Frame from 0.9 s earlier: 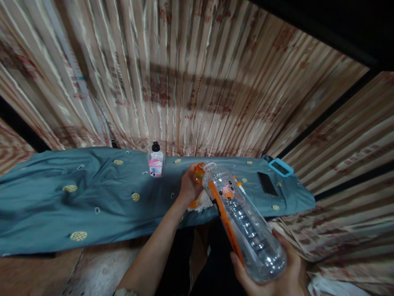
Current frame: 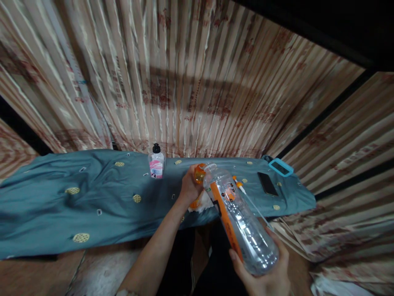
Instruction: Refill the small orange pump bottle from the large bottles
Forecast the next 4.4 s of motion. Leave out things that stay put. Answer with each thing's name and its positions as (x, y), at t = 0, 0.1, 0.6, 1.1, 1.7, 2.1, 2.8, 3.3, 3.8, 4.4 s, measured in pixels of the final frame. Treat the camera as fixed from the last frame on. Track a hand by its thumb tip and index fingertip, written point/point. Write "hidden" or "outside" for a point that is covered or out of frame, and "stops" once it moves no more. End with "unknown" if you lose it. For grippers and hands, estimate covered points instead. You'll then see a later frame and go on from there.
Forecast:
large clear plastic bottle with silver and orange label: (241, 219) (240, 218) (238, 214) (239, 212) (240, 201) (246, 193) (240, 198) (238, 205) stops
left hand: (208, 178)/(203, 169) (208, 178)/(203, 168) (210, 178)/(199, 163) (211, 178)/(201, 165) (210, 180)/(203, 167) (212, 181)/(203, 167) (212, 185)/(203, 165) (210, 181)/(204, 166) stops
right hand: (234, 244)/(269, 233) (235, 243)/(267, 232) (247, 244)/(248, 231) (260, 248)/(247, 225) (263, 232)/(231, 216) (258, 224)/(218, 209) (260, 223)/(240, 208) (262, 230)/(247, 215) (263, 230)/(249, 216) (265, 231)/(252, 218)

